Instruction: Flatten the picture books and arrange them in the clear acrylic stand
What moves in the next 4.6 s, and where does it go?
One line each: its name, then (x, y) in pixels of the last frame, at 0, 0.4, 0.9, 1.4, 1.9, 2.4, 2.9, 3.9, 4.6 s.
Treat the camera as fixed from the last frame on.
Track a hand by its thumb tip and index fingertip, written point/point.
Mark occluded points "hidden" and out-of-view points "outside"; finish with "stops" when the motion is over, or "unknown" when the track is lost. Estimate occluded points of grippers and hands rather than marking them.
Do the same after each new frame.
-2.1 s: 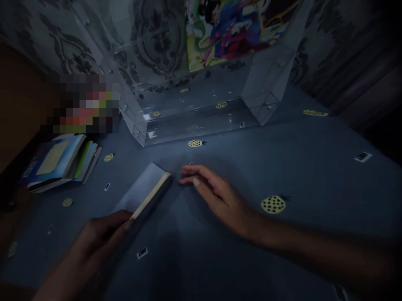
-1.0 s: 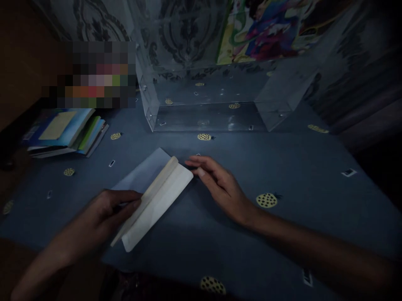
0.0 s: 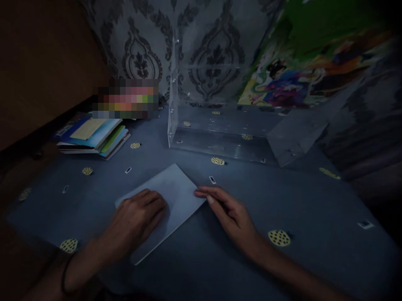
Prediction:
plain gray-blue notebook: (162, 207) (161, 210) (163, 208) (162, 209) (161, 210) (159, 210) (158, 211) (135, 218) (160, 231)
left hand: (164, 208)/(169, 209) (172, 179)/(178, 172) (171, 180)/(179, 173) (172, 178)/(168, 169) (171, 178)/(169, 164) (171, 178)/(170, 165) (171, 178)/(170, 166) (143, 169)/(149, 172) (146, 210)/(132, 210)
right hand: (206, 195)/(196, 189) (204, 196)/(195, 193) (203, 196)/(194, 194) (203, 197)/(194, 194) (204, 199)/(193, 195) (205, 212)/(188, 203) (198, 218)/(181, 206) (181, 218)/(167, 212) (192, 238)/(201, 262)

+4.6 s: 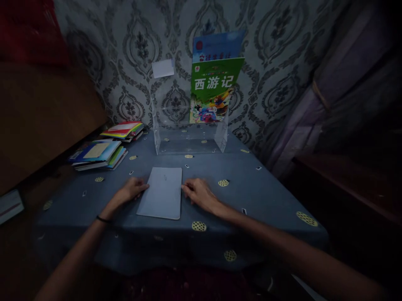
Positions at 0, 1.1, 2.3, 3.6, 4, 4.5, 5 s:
plain gray-blue notebook: (162, 191) (163, 193) (166, 191) (165, 187) (164, 189) (159, 183) (163, 182)
left hand: (152, 185)/(142, 189) (152, 181)/(154, 174) (155, 187)/(160, 178) (166, 213)/(183, 205) (166, 212)/(183, 205) (166, 210)/(172, 208) (171, 194)/(172, 189)
right hand: (179, 187)/(185, 194) (181, 179)/(177, 172) (183, 177)/(178, 173) (181, 179)/(175, 177) (152, 184)/(144, 181) (178, 173)/(172, 172) (190, 165)/(188, 172)

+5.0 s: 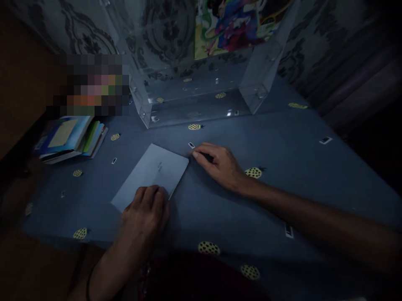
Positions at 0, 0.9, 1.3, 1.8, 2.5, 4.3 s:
left hand: (164, 199)/(166, 190) (155, 193)/(159, 203) (156, 193)/(160, 201) (161, 198)/(161, 204) (132, 188)/(134, 181) (137, 172)/(146, 166)
right hand: (193, 151)/(190, 161) (187, 171)/(175, 167) (187, 171)/(175, 169) (181, 177)/(171, 173) (137, 168)/(132, 163) (178, 169)/(178, 147)

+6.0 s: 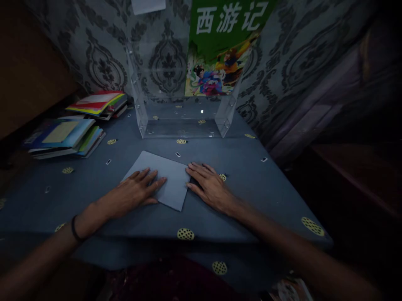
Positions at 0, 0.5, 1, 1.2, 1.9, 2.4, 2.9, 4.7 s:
plain gray-blue notebook: (158, 178) (162, 175) (157, 181) (159, 182) (153, 183) (156, 183) (159, 182) (168, 171)
left hand: (155, 201)/(165, 181) (146, 182)/(149, 178) (155, 164)/(153, 166) (156, 165)/(154, 163) (153, 167)/(159, 163) (152, 180)/(155, 170) (151, 184)/(146, 165) (159, 151)/(151, 160)
right hand: (186, 184)/(184, 170) (185, 185)/(187, 184) (177, 179)/(184, 181) (183, 168)/(185, 172) (170, 178)/(165, 155) (168, 177)/(167, 159) (155, 212)/(151, 188) (182, 141)/(182, 145)

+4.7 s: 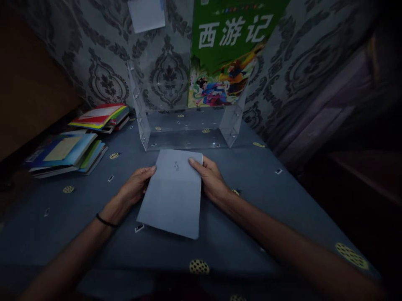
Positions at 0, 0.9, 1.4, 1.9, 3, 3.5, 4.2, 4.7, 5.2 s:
plain gray-blue notebook: (173, 191) (173, 193) (173, 195) (181, 183) outside (247, 4) (226, 55) (226, 57) (224, 59)
left hand: (162, 168)/(155, 177) (160, 178)/(163, 169) (162, 177)/(159, 166) (166, 161)/(165, 157) outside/(201, 11) (217, 12)/(208, 24) (197, 58)/(193, 65) (196, 62)/(193, 68) (195, 64)/(186, 60)
right hand: (188, 158)/(187, 160) (189, 209)/(181, 197) (192, 202)/(185, 190) (198, 173)/(194, 170) (270, 18)/(274, 2) (267, 26)/(268, 8) (247, 63)/(249, 62) (249, 63)/(248, 61) (248, 65)/(246, 65)

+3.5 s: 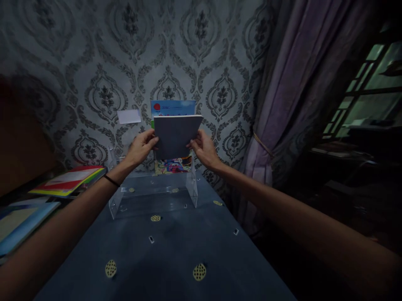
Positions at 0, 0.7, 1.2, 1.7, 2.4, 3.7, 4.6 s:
plain gray-blue notebook: (175, 137) (173, 151) (174, 151) (173, 152) (174, 152) (163, 158) (163, 158)
blue picture book with cream panel: (13, 224) (13, 224) (13, 224) (13, 224) (13, 224) outside (19, 243)
left hand: (161, 139)/(159, 140) (157, 149)/(155, 153) (158, 150)/(155, 154) (157, 151)/(151, 149) (156, 150)/(152, 151) (53, 220)/(46, 213) (27, 275)/(51, 246)
right hand: (190, 141)/(188, 135) (188, 153)/(189, 152) (190, 153)/(189, 152) (189, 153)/(188, 153) (189, 150)/(191, 144) (124, 242)/(118, 243) (102, 247)/(106, 246)

